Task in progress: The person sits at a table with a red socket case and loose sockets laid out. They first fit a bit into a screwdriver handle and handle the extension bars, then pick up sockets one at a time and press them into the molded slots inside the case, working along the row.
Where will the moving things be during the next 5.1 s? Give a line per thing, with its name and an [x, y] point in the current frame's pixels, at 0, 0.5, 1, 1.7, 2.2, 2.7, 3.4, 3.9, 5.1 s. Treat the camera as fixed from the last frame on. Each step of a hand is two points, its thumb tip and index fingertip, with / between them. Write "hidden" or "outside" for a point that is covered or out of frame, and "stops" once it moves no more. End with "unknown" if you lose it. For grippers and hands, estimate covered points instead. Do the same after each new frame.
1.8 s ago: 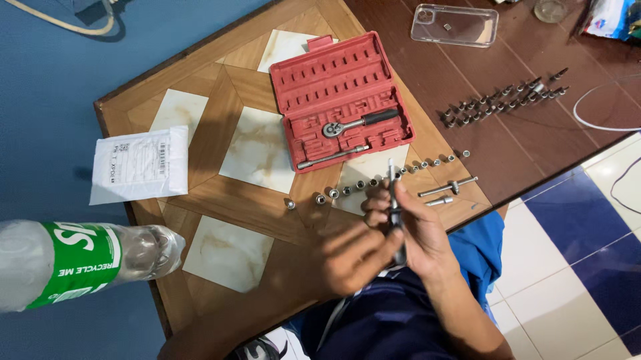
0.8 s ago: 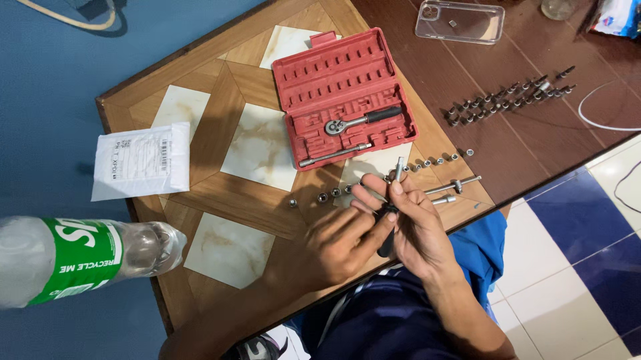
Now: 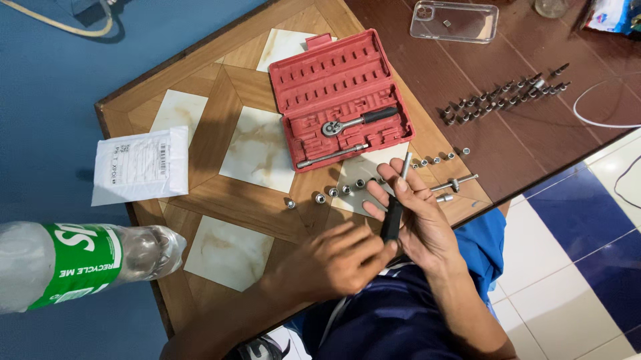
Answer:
black-handled socket screwdriver: [396, 203] [390, 207] [375, 222] [385, 209] [391, 208] [390, 207] [380, 194] [379, 200] [385, 194]
small black cloth: hidden hidden hidden hidden [332, 181] [331, 179] [312, 170] [318, 172] hidden
left hand: [386, 258]/[391, 246] [385, 257]/[394, 242] [362, 233]/[374, 205] [350, 210]/[365, 192] [331, 203]/[342, 175] [332, 191]/[336, 168] [321, 191]/[324, 160] [316, 188]/[325, 164] [350, 223]/[358, 196]
right hand: [401, 185]/[393, 164] [395, 189]/[384, 171] [376, 240]/[359, 185] [386, 221]/[395, 175] [385, 213]/[408, 202] [384, 211]/[399, 200] [384, 208]/[389, 188] [378, 207]/[383, 191] [392, 202]/[410, 168]

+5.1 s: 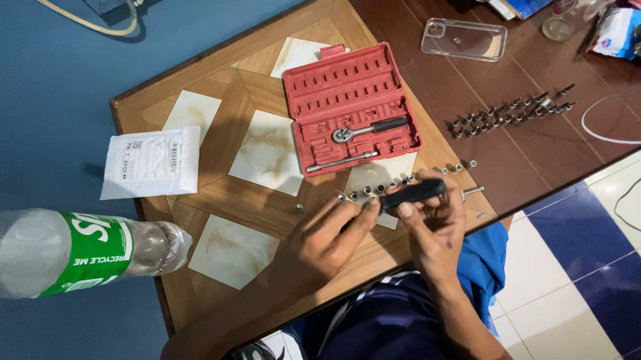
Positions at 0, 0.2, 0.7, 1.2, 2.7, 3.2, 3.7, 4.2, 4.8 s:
black-handled socket screwdriver: [397, 198] [395, 211] [394, 226] [389, 220] stops
left hand: [361, 224]/[372, 198] [364, 227]/[387, 209] [364, 223]/[381, 201] [372, 237]/[387, 212] [345, 202]/[365, 180] [363, 217]/[379, 197] [379, 233]/[394, 212] [377, 225]/[392, 206] [351, 208]/[367, 185]
right hand: [403, 207]/[421, 175] [409, 204]/[393, 174] [404, 209]/[380, 207] [401, 206]/[381, 188] [409, 203]/[388, 196] [401, 205]/[391, 186] [399, 206]/[378, 185] [401, 204]/[382, 182] [401, 208]/[384, 191]

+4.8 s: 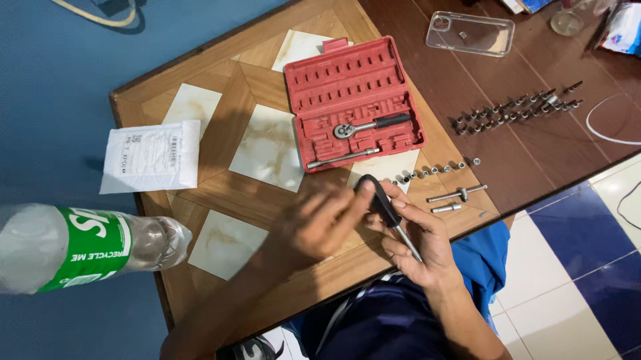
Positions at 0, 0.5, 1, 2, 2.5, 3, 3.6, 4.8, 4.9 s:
left hand: [350, 208]/[366, 185] [369, 222]/[384, 200] [379, 227]/[393, 204] [357, 214]/[371, 190] [369, 233]/[382, 208] [358, 227]/[377, 204] [362, 219]/[380, 196] [370, 228]/[385, 207] [371, 231]/[388, 209]
right hand: [401, 207]/[384, 190] [396, 205]/[377, 182] [399, 204]/[381, 179] [393, 207]/[378, 182] [389, 208]/[368, 188] [394, 209]/[375, 183] [401, 203]/[380, 178] [397, 208]/[379, 180] [396, 209]/[377, 185]

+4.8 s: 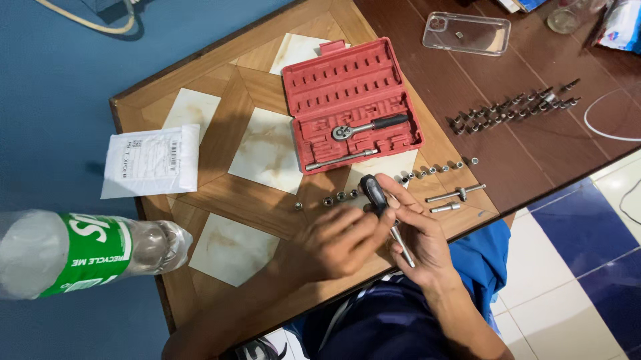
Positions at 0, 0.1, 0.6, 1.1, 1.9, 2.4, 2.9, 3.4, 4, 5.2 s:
black-handled socket screwdriver: [387, 217] [387, 219] [389, 219] [386, 220] [385, 219] [385, 218] [380, 210] [374, 206] [398, 226] [395, 181]
left hand: [372, 226]/[386, 206] [372, 229]/[389, 207] [362, 218]/[373, 191] [366, 229]/[381, 208] [360, 219]/[380, 202] [369, 230]/[385, 211] [350, 207]/[368, 186] [363, 222]/[374, 203] [391, 253]/[400, 230] [328, 193]/[337, 178]
right hand: [398, 206]/[381, 179] [398, 208]/[379, 183] [398, 203]/[378, 183] [393, 207]/[375, 180] [394, 205]/[379, 182] [395, 205]/[385, 178] [385, 220]/[413, 172] [380, 226]/[400, 178] [407, 202]/[375, 183] [408, 201]/[415, 172]

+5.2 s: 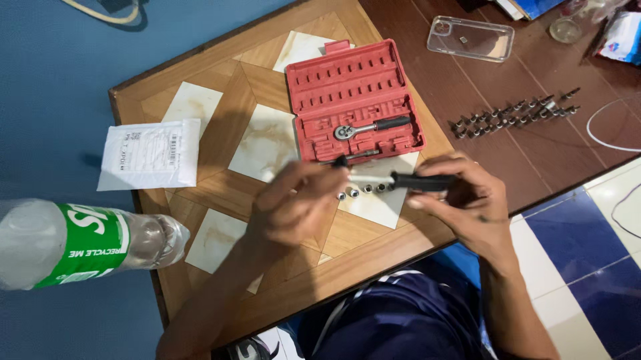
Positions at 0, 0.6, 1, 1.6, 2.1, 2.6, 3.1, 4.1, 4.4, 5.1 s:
black-handled socket screwdriver: [401, 181] [382, 131] [376, 133] [376, 135] [370, 140] [366, 141] [373, 141] [376, 140] [377, 141] [372, 142]
small black cloth: [340, 162] [282, 115] [289, 117] [289, 119] [290, 119] [305, 143] [307, 151] [312, 165] [316, 156] [324, 136]
left hand: [335, 190]/[345, 176] [288, 137]/[286, 118] [297, 141]/[295, 123] [297, 143]/[295, 125] [297, 142]/[296, 125] [302, 146]/[307, 136] [306, 164]/[306, 167] [312, 158]/[320, 156] [321, 156]/[331, 150] [316, 143]/[325, 141]
right hand: [413, 201]/[422, 172] [399, 139]/[395, 122] [396, 142]/[387, 121] [404, 142]/[389, 124] [388, 160]/[369, 141] [384, 175]/[359, 146] [375, 163]/[362, 154] stops

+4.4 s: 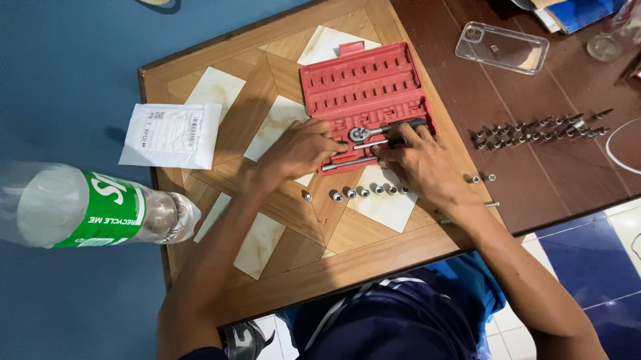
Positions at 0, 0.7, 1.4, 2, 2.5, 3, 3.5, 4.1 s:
small black cloth: [329, 152] [340, 133] [322, 129] [331, 131] [338, 133] [321, 131] [315, 133] [344, 159]
ratchet wrench with black grip: [387, 128] [387, 128] [387, 128] [387, 128] [387, 128] [381, 131] [379, 126] [503, 168]
left hand: [335, 153]/[345, 148] [331, 139]/[340, 138] [318, 135]/[325, 132] [326, 137]/[335, 129] [334, 138]/[343, 132] [313, 140]/[323, 128] [305, 140]/[314, 130] [360, 162]/[357, 154]
right hand: [387, 166]/[376, 155] [385, 165]/[374, 156] [386, 165]/[376, 158] [385, 170]/[374, 159] [387, 169]/[376, 159] [368, 144]/[353, 125] [363, 132]/[367, 117] [491, 172]/[492, 156]

